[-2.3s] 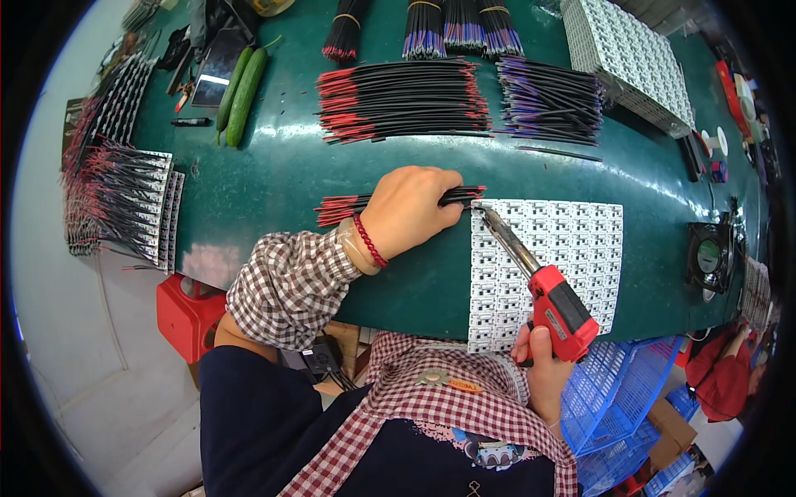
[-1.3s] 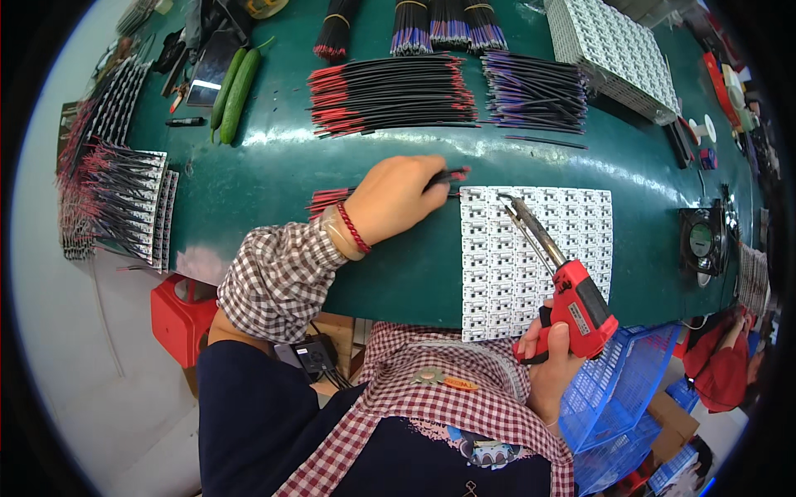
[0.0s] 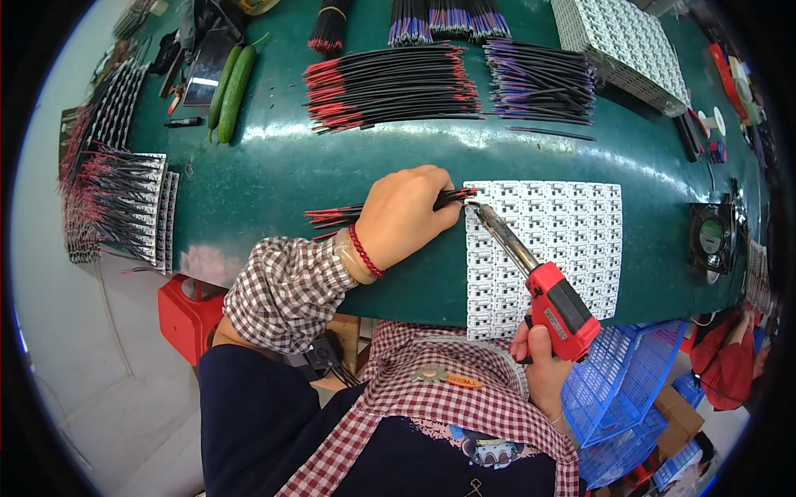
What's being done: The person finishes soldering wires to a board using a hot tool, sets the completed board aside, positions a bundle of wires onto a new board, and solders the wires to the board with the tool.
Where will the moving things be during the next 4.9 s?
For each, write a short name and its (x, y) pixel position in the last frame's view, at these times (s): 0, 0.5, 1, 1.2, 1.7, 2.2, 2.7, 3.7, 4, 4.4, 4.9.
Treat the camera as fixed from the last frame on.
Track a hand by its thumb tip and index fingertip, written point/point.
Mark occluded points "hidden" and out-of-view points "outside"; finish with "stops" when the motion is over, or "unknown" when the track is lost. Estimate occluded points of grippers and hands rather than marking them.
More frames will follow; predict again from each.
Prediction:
red soldering gun: (556, 302) (575, 308) (552, 306) (567, 309) (589, 331) (558, 321) (558, 319) (553, 317) (569, 324) (555, 322) (567, 325)
handful of black wires with red tips: (393, 207) (395, 207) (396, 205) (394, 205) (396, 215) (396, 229) (393, 224) (394, 224) (394, 223) (395, 214) (394, 214)
left hand: (454, 205)/(441, 192) (453, 207)/(443, 194) (453, 203)/(446, 190) (453, 203)/(447, 191) (455, 209)/(445, 191) (451, 224)/(443, 209) (455, 221)/(440, 210) (455, 222)/(441, 207) (456, 221)/(442, 207) (458, 219)/(449, 206) (456, 220)/(450, 202)
right hand: (534, 326)/(528, 312) (551, 332)/(544, 310) (529, 329)/(523, 321) (542, 334)/(537, 313) (567, 352)/(560, 324) (539, 347)/(532, 324) (536, 344)/(531, 323) (529, 342)/(525, 325) (545, 349)/(539, 322) (534, 345)/(525, 334) (546, 352)/(540, 324)

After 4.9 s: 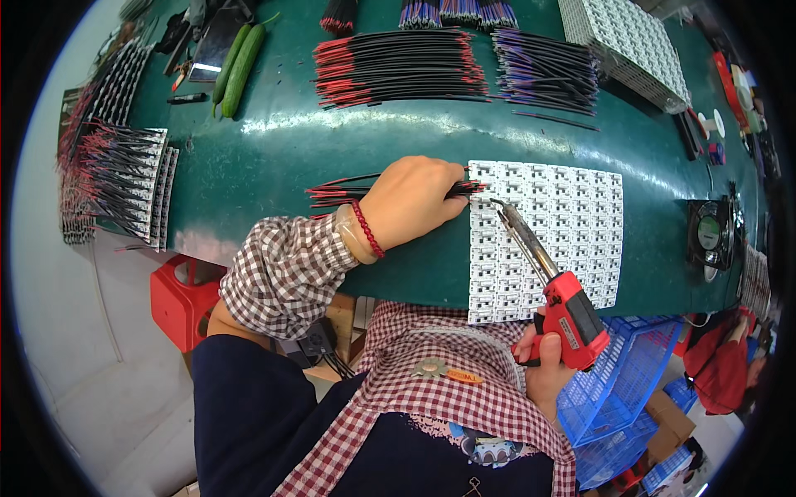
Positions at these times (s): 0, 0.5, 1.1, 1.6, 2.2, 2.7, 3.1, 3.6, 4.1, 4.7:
red soldering gun: (570, 311) (578, 328) (554, 317) (563, 319) (568, 328) (571, 340) (555, 334) (551, 333) (558, 336) (555, 338)
handful of black wires with red tips: (397, 193) (391, 177) (396, 220) (395, 217) (395, 215) (400, 231) (399, 236) (397, 229) stops
left hand: (459, 200)/(454, 183) (445, 176)/(441, 159) (455, 218)/(444, 206) (455, 216)/(444, 204) (458, 216)/(459, 201) (455, 224)/(454, 209) (461, 235)/(455, 218) (461, 232)/(446, 220) (461, 231)/(446, 220) (463, 232)/(459, 217)
right hand: (550, 337)/(542, 311) (559, 351)/(551, 324) (532, 341)/(528, 319) (541, 345)/(536, 320) (543, 350)/(538, 324) (549, 362)/(543, 333) (532, 358)/(531, 331) (527, 354)/(517, 355) (529, 356)/(521, 355) (531, 359)/(527, 342)

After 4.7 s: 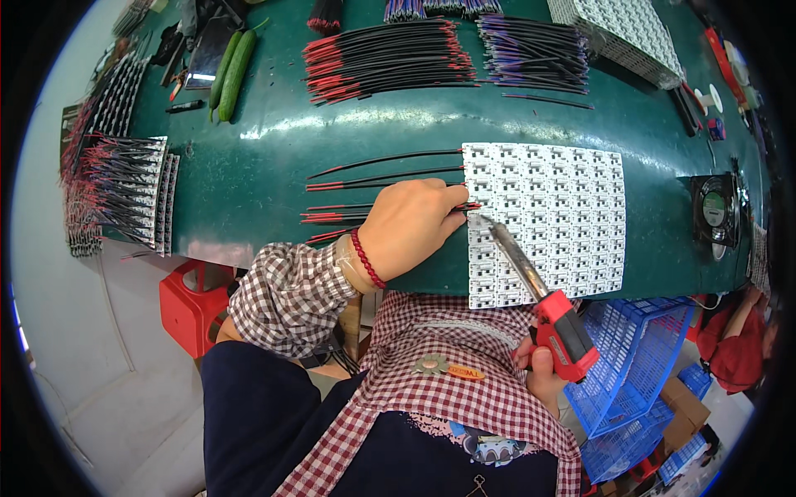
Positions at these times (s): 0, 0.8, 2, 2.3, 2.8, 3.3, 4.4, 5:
red soldering gun: (561, 326) (561, 337) (566, 340) (574, 347) (557, 351) (548, 343) (557, 346) (554, 347)
handful of black wires with red tips: (392, 220) (392, 238) (391, 239) (386, 238) (391, 254) hidden (392, 251) (390, 253)
left hand: (457, 220)/(453, 204) (451, 235)/(446, 222) (453, 234)/(451, 221) (445, 230)/(444, 212) (449, 253)/(440, 239) unknown
right hand: (536, 349)/(532, 331) (538, 361)/(528, 353) (541, 362)/(528, 357) (554, 372)/(544, 348) (537, 373)/(527, 361) (521, 363)/(516, 361) (533, 369)/(522, 363) (527, 372)/(525, 353)

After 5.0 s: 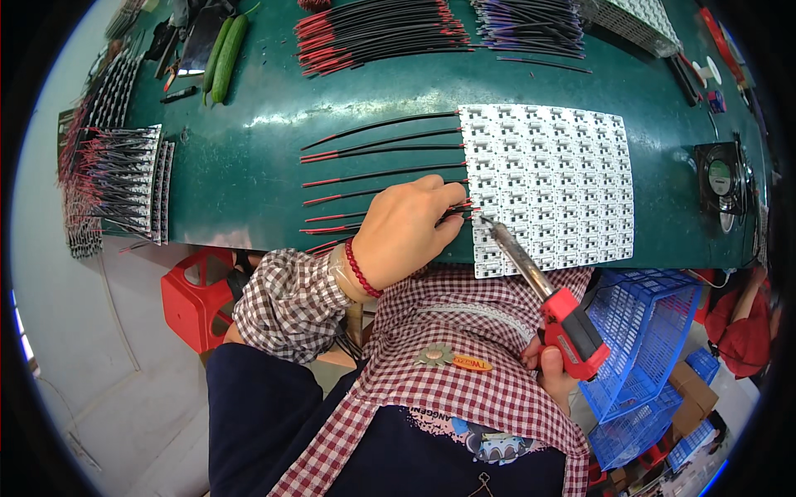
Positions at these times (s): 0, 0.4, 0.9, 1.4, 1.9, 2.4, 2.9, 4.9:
red soldering gun: (568, 323) (585, 330) (577, 340) (570, 332) (565, 330) (563, 331) (587, 335) (566, 343)
handful of black wires with red tips: (391, 225) (386, 229) (393, 243) (399, 247) (398, 242) (402, 241) (401, 240) (401, 248)
left hand: (456, 219)/(452, 205) (452, 225)/(446, 208) (451, 240)/(445, 232) (460, 235)/(448, 227) (458, 234)/(447, 226) (461, 236)/(457, 223) (463, 235)/(457, 222) (462, 241)/(450, 235)
right hand: (541, 351)/(537, 332) (565, 357)/(556, 327) (560, 367)/(550, 341) (547, 356)/(536, 347) (541, 356)/(532, 350) (541, 357)/(531, 354) (569, 361)/(561, 331) (540, 368)/(531, 362)

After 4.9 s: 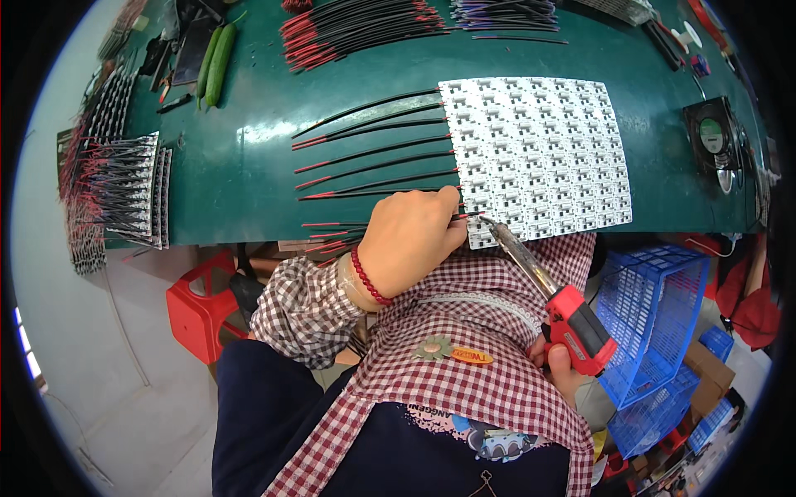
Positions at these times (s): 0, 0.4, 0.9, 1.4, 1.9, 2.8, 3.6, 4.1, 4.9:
red soldering gun: (573, 321) (568, 318) (570, 319) (594, 322) (639, 233) (643, 220) (587, 298) (570, 295) (565, 300)
handful of black wires with red tips: (394, 231) (396, 229) (398, 224) (397, 224) (396, 218) (264, 158) (392, 204) (399, 206) (402, 210)
white circuit board panel: (541, 157) (541, 157) (541, 157) (541, 157) (538, 153) (536, 122) stops
left hand: (455, 220)/(442, 215) (455, 224)/(452, 213) (455, 222)/(453, 210) (455, 221)/(460, 208) (453, 214)/(454, 200) (283, 126)/(292, 110) (442, 206)/(434, 191) (444, 206)/(439, 194) (451, 201)/(435, 194)
right hand: (548, 349)/(539, 345) (542, 347)/(535, 342) (542, 347)/(537, 342) (572, 348)/(560, 323) (622, 253)/(608, 221) (632, 236)/(615, 212) (572, 330)/(552, 325) (552, 328)/(545, 301) (539, 330)/(535, 321)

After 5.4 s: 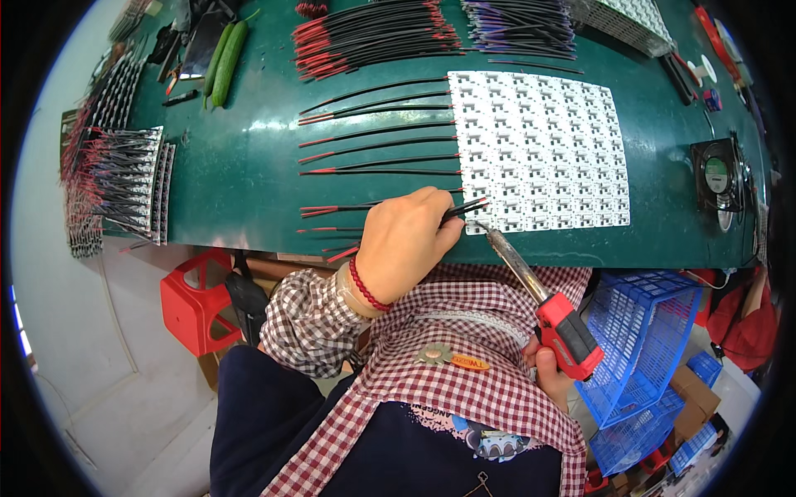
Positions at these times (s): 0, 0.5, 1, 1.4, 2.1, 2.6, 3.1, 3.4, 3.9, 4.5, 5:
red soldering gun: (563, 327) (560, 331) (596, 332) (598, 335) (585, 321) (594, 321) (576, 322) (597, 324) (599, 312) (582, 303) (587, 303)
handful of black wires with red tips: (407, 229) (408, 227) (404, 226) (426, 230) (427, 239) (427, 240) (411, 220) (417, 216) (415, 212) (413, 221) (415, 220)
left hand: (452, 221)/(440, 214) (457, 225)/(449, 215) (454, 217)/(445, 211) (478, 227)/(472, 215) (478, 229)/(459, 228) (478, 228)/(459, 227) (471, 222)/(465, 212) (472, 224)/(466, 212) (477, 203)/(474, 195) (474, 212)/(466, 205) (475, 212)/(467, 204)
right hand: (534, 352)/(532, 344) (528, 354)/(528, 347) (573, 357)/(568, 323) (579, 359)/(567, 336) (565, 346)/(557, 326) (575, 348)/(565, 320) (549, 347)/(545, 339) (576, 347)/(560, 337) (580, 339)/(561, 331) (562, 329)/(555, 315) (564, 331)/(555, 318)

